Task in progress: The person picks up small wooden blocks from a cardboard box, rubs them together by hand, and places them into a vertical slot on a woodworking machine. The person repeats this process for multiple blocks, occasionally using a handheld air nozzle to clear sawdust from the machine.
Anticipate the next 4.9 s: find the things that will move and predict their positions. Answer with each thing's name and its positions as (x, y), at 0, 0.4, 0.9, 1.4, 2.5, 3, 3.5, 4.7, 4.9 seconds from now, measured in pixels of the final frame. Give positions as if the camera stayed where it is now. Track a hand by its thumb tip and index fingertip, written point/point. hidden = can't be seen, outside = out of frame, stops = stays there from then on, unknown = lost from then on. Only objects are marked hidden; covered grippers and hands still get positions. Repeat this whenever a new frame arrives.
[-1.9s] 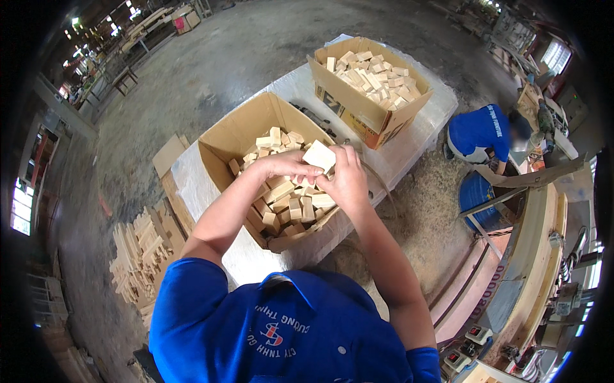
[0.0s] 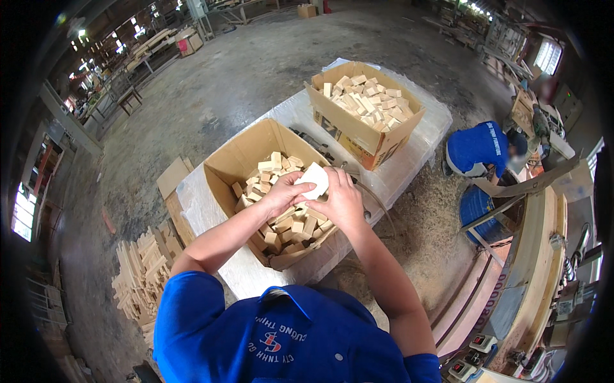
stack of small wooden blocks: (313, 181) (304, 195) (311, 187) (326, 184) (283, 186) (264, 200) (266, 205) (270, 207) (273, 208)
small wooden block: hidden hidden hidden hidden (218, 198) (227, 218) (220, 218) (244, 222) (250, 219)
left hand: (312, 185)/(314, 178) (293, 161)/(322, 185) (307, 184)/(313, 186) (311, 206)/(314, 203) (210, 203)/(223, 173) (226, 220)/(232, 203) (209, 219)/(224, 199) (245, 222)/(245, 214) (258, 221)/(247, 213)
right hand: (314, 201)/(328, 170) (313, 212)/(315, 178) (318, 206)/(331, 173) (326, 205)/(343, 172) (280, 207)/(300, 176) (265, 219)/(281, 191) (266, 222)/(281, 195) (270, 224)/(285, 197) (273, 225)/(288, 198)

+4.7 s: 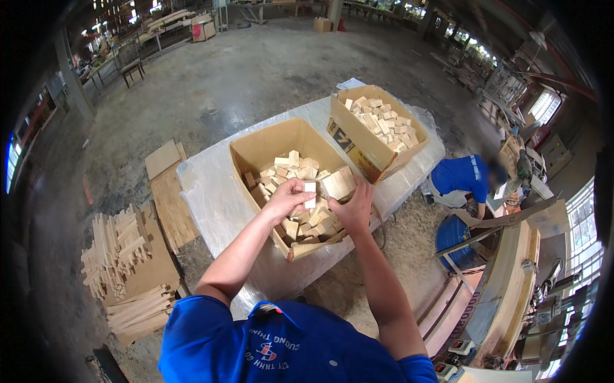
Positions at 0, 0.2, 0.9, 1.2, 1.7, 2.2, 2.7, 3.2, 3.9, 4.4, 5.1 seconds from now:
stack of small wooden blocks: (339, 184) (341, 185) (337, 182) (339, 179) (335, 190) (333, 190) (340, 183) (327, 191) (324, 190) (322, 192) (332, 185)
left hand: (313, 194)/(309, 188) (325, 195)/(310, 188) (332, 191)/(328, 186) (336, 191)/(331, 183) (334, 154)/(351, 183) (338, 155)/(352, 181) (341, 165)/(347, 178) (337, 178)/(337, 181) (335, 194)/(337, 177) (324, 156)/(341, 181) (335, 158)/(345, 178)
right hand: (334, 200)/(355, 177) (337, 201)/(359, 178) (333, 200)/(354, 174) (332, 203)/(360, 168) (335, 214)/(355, 169) (336, 212)/(348, 171) (335, 201)/(358, 166) (328, 207)/(346, 169) (322, 209)/(338, 170) (320, 213)/(336, 173) (328, 205)/(347, 166)

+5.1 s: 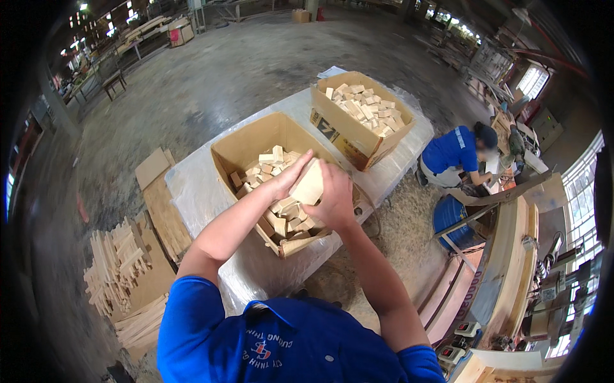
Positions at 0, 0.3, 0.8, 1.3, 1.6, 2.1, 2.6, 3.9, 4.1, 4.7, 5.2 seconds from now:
stack of small wooden blocks: (308, 183) (321, 176) (314, 181) (315, 182) (321, 178) (368, 193) (379, 197) (333, 172) (330, 176) (332, 179) (329, 181)
left hand: (307, 154)/(321, 173) (319, 178)/(321, 177) (315, 151)/(334, 171) (318, 161)/(332, 175) (319, 173)/(322, 175) (372, 182)/(369, 175) (379, 183)/(379, 179) (331, 150)/(345, 165) (333, 153)/(345, 166) (338, 161)/(342, 168) (337, 169)/(335, 175)
right hand: (305, 203)/(320, 161) (315, 195)/(338, 156) (314, 205)/(331, 160) (311, 205)/(332, 160) (316, 197)/(335, 156) (369, 218)/(388, 172) (379, 229)/(405, 179) (330, 192)/(349, 152) (329, 194)/(346, 154) stops

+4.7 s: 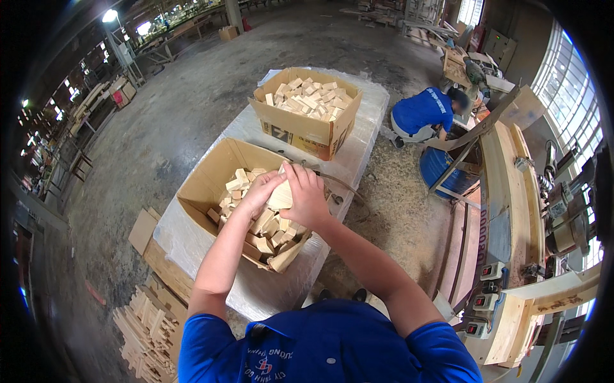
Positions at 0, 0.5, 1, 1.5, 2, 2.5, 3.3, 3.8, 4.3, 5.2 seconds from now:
stack of small wooden blocks: (281, 192) (280, 195) (325, 187) (570, 167) hidden hidden hidden hidden hidden hidden
left hand: (282, 172)/(290, 177) (285, 179)/(287, 185) (323, 176)/(323, 180) (339, 191)/(335, 184) unknown
right hand: (285, 210)/(286, 165) (286, 209)/(284, 167) (330, 205)/(337, 161) (558, 181)/(583, 154) unknown

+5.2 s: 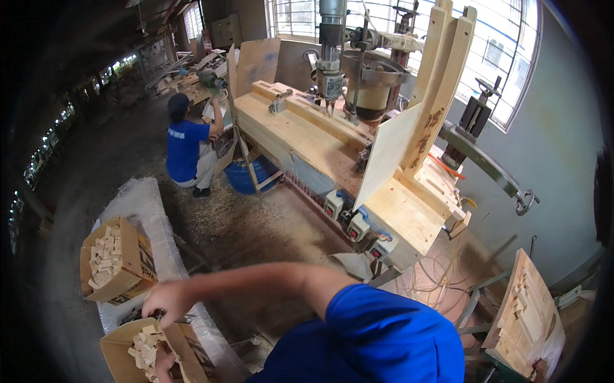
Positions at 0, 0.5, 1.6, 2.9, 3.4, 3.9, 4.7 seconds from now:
handful of small wooden blocks: hidden hidden hidden (119, 353) outside outside outside
right hand: (165, 324)/(147, 316) (159, 368)/(159, 365) (167, 362)/(165, 359) outside/(170, 380) outside (120, 375)/(119, 365) outside

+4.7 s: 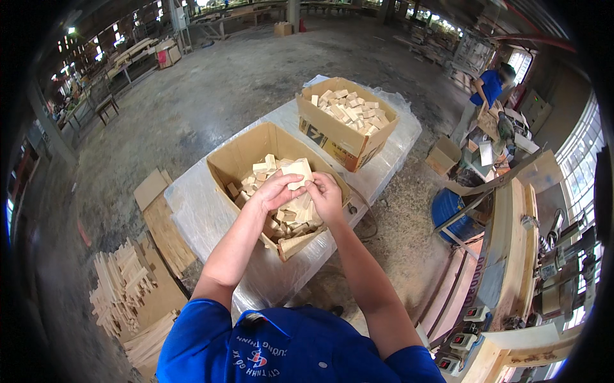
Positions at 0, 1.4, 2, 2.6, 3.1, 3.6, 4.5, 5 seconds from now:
handful of small wooden blocks: (296, 173) (283, 176) (295, 180) (293, 180) (299, 183) (262, 145) (294, 151) (310, 160)
left hand: (299, 177)/(303, 167) (286, 173)/(291, 167) (299, 180)/(297, 173) (295, 181)/(294, 171) (302, 181)/(304, 176) (264, 140)/(268, 137) (303, 149)/(300, 139) (318, 155)/(318, 146)
right hand: (306, 184)/(310, 176) (307, 187)/(314, 179) (307, 187)/(314, 179) (297, 193)/(304, 179) (295, 196)/(311, 178) (287, 202)/(299, 193) (326, 170)/(336, 163) (323, 176)/(330, 164)

